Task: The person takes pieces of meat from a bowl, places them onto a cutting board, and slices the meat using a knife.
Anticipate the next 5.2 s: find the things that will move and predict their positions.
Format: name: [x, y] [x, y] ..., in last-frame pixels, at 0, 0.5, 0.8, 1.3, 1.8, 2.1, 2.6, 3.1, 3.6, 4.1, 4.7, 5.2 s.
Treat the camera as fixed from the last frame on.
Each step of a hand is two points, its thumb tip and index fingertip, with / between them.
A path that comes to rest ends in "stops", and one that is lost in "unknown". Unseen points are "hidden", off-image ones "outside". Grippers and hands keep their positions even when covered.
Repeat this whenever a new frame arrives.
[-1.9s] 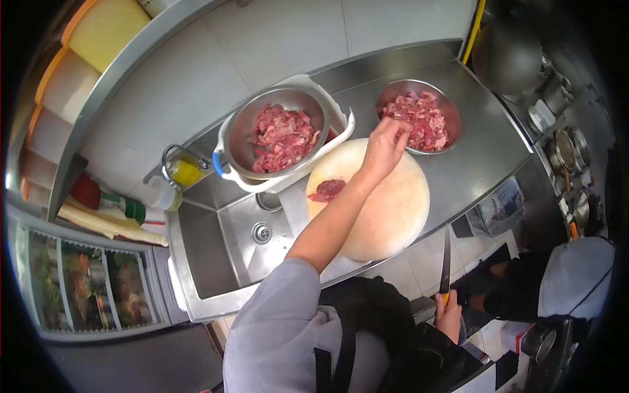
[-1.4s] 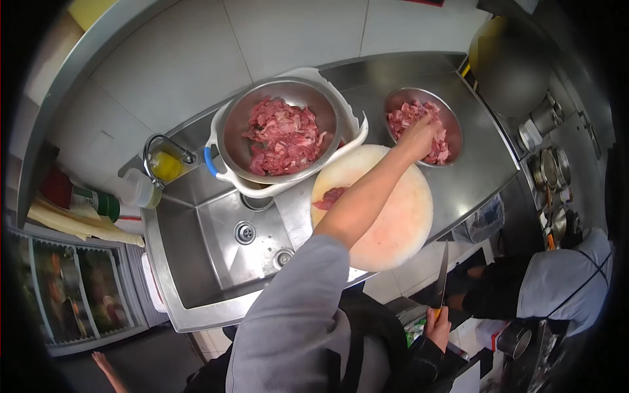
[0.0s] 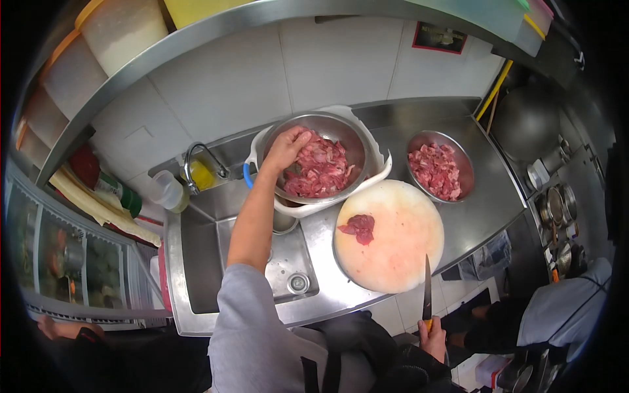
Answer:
knife with yellow handle: [428, 301] [433, 316] [440, 337] [442, 331] [442, 311] [444, 311] [448, 303] [454, 298] [452, 268] [463, 297] [437, 290] [433, 289]
dark red chunk of meat: hidden hidden [400, 251] [399, 250] [399, 250] [399, 250] [399, 250] [415, 233] [400, 249] [409, 255] [407, 262] [405, 259]
small pink piece of meat: hidden hidden hidden hidden [394, 236] [394, 236] [421, 196] hidden hidden hidden hidden hidden
left hand: [310, 135]/[312, 138] [411, 211]/[401, 209] [412, 241]/[408, 234] [422, 229]/[418, 223] [384, 220]/[386, 215] [388, 228]/[390, 227] [421, 199]/[422, 195] [411, 241]/[417, 231] [401, 252]/[398, 249] [409, 258]/[405, 256] [407, 266]/[404, 262] [406, 261]/[406, 257]
right hand: [422, 323]/[431, 323] [429, 333]/[434, 333] [428, 351]/[433, 351] [435, 340]/[440, 338] [436, 328]/[442, 327] [438, 328]/[444, 326] [444, 321]/[450, 317] [449, 315]/[453, 314] [454, 289]/[458, 281] [462, 315]/[466, 308] [439, 306]/[446, 301] [439, 305]/[445, 301]

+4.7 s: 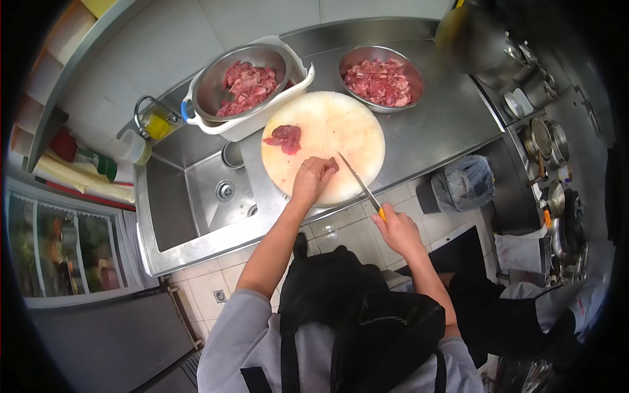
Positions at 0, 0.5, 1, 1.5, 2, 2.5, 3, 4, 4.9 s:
knife with yellow handle: [371, 197] [365, 195] [360, 192] [366, 187] [359, 208] [343, 211] [345, 215] [376, 312] [381, 281]
dark red chunk of meat: [332, 166] [331, 164] [330, 165] [312, 148] [306, 150] [287, 131] hidden hidden hidden
left hand: [332, 171]/[329, 167] [333, 166]/[331, 161] [328, 166]/[327, 163] [313, 148]/[308, 145] [310, 154]/[304, 135] [286, 130]/[288, 127] [312, 183]/[323, 180] [429, 348]/[441, 352] [307, 127]/[312, 114]
right hand: [375, 217]/[386, 213] [373, 215]/[383, 211] [367, 214]/[377, 212] [367, 206]/[376, 206] [363, 214]/[358, 223] [341, 222]/[344, 230] [348, 235]/[356, 224] [367, 299]/[379, 295] [368, 299]/[379, 296]

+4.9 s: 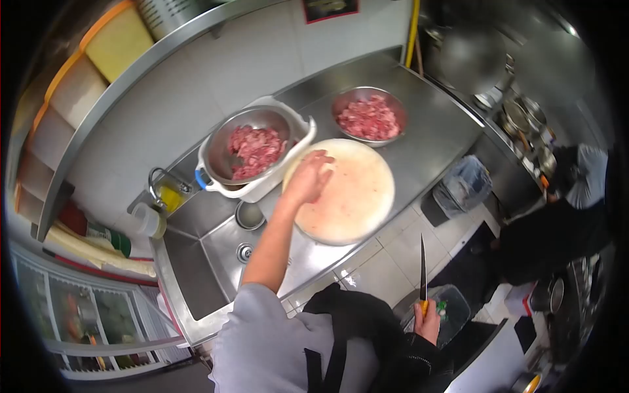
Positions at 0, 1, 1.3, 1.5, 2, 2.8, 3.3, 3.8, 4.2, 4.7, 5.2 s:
knife with yellow handle: [424, 287] [371, 272] [372, 271] [377, 273] [363, 267] [378, 280] [380, 275] [387, 271] [414, 288] [427, 284] [403, 265]
tapered strip of meat: hidden hidden hidden hidden hidden hidden hidden hidden [366, 208] [365, 180] [350, 165]
left hand: [329, 173]/[331, 162] [265, 157]/[269, 138] [247, 137]/[246, 131] [246, 142]/[248, 140] [244, 138]/[244, 138] [346, 182]/[345, 176] [324, 173]/[320, 171] [310, 139]/[307, 146] [370, 199]/[361, 198] [358, 174]/[351, 176] [358, 180]/[360, 178]
right hand: [418, 305]/[426, 300] [365, 293]/[376, 287] [365, 297]/[376, 288] [369, 296]/[381, 288] [357, 289]/[368, 280] [369, 300]/[379, 297] [372, 296]/[383, 291] [378, 292]/[388, 287] [404, 307]/[412, 302] [422, 304]/[430, 293] [397, 284]/[407, 277]

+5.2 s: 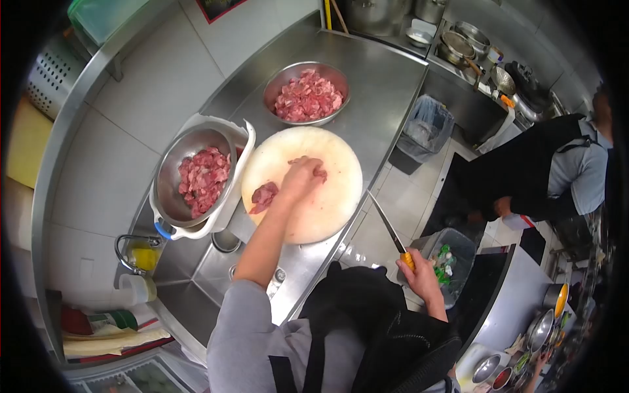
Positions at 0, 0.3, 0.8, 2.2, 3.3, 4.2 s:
knife with yellow handle: [397, 242] [395, 248] [396, 245] [397, 242] [388, 254] [413, 279]
tapered strip of meat: [303, 161] [307, 165] [307, 165] [307, 165] [274, 203] hidden
small red piece of meat: [321, 175] [323, 171] [318, 189] hidden hidden hidden
left hand: [318, 169]/[319, 166] [323, 164]/[324, 164] [305, 189]/[300, 183] [302, 202]/[296, 198] [271, 202]/[271, 195] [440, 191]/[443, 188]
right hand: [398, 263]/[405, 251] [394, 269]/[402, 258] [397, 266]/[405, 254] [400, 261]/[405, 249] [391, 276]/[398, 264] [410, 295]/[416, 288]

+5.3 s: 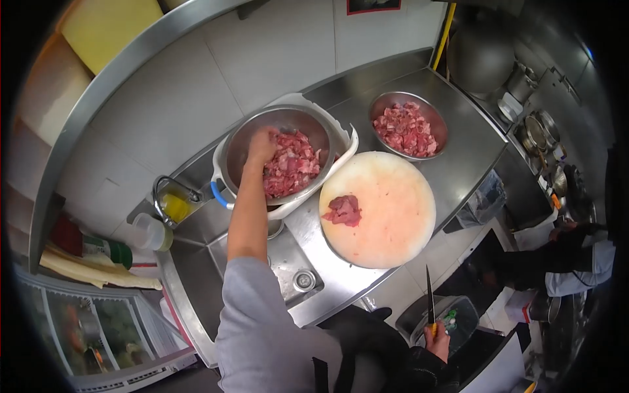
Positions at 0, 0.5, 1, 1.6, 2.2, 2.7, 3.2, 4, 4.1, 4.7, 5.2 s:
knife with yellow handle: [431, 309] [428, 307] [432, 296] [432, 300] [434, 299] [440, 301] [444, 303] [446, 311] [444, 312] [430, 301] [426, 288]
long fatty strip of meat: hidden hidden hidden [284, 118] [389, 205] [401, 203] [403, 225] [398, 214] [397, 212] [386, 216] [391, 234]
pink marbled slice of meat: hidden hidden hidden [282, 136] [374, 207] stops
left hand: [274, 140]/[277, 132] [297, 144]/[295, 139] [275, 119]/[282, 117] [283, 118]/[289, 116] [367, 188]/[371, 183] [407, 201]/[405, 204] [405, 219]/[404, 216] [412, 224]/[413, 219] [411, 218]/[411, 218] [396, 222]/[396, 223] [397, 238]/[396, 239]
right hand: [427, 330]/[436, 324] [422, 328]/[431, 323] [428, 316]/[437, 308] [427, 319]/[435, 311] [429, 316]/[438, 309] [434, 318]/[443, 312] [436, 321]/[445, 314] [435, 329]/[442, 324] [432, 331]/[439, 326] [421, 321]/[428, 316] [418, 306]/[426, 298]

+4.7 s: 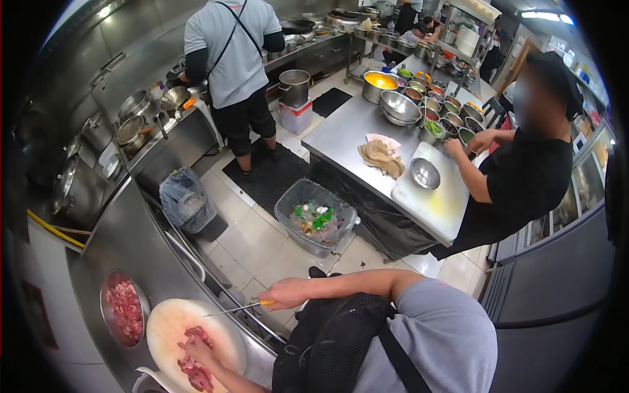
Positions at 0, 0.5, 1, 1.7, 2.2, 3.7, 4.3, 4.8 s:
knife with yellow handle: [248, 307] [233, 318] [236, 336] [231, 335] [231, 329] [210, 326] [222, 316] [256, 273]
long fatty strip of meat: [198, 335] [209, 334] [215, 339] [212, 336] [215, 337] [220, 361] [147, 370] hidden
left hand: [196, 334]/[197, 332] [204, 339]/[207, 338] [214, 347]/[217, 348] [213, 345]/[214, 350] [215, 351]/[216, 356] [214, 364]/[215, 369] [140, 365]/[139, 364] [93, 287]/[91, 283]
right hand: [270, 310]/[266, 300] [251, 324]/[243, 315] [254, 338]/[249, 328] [251, 334]/[249, 325] [247, 327]/[246, 318] [226, 321]/[222, 311] [237, 321]/[245, 314] [269, 285]/[271, 275]

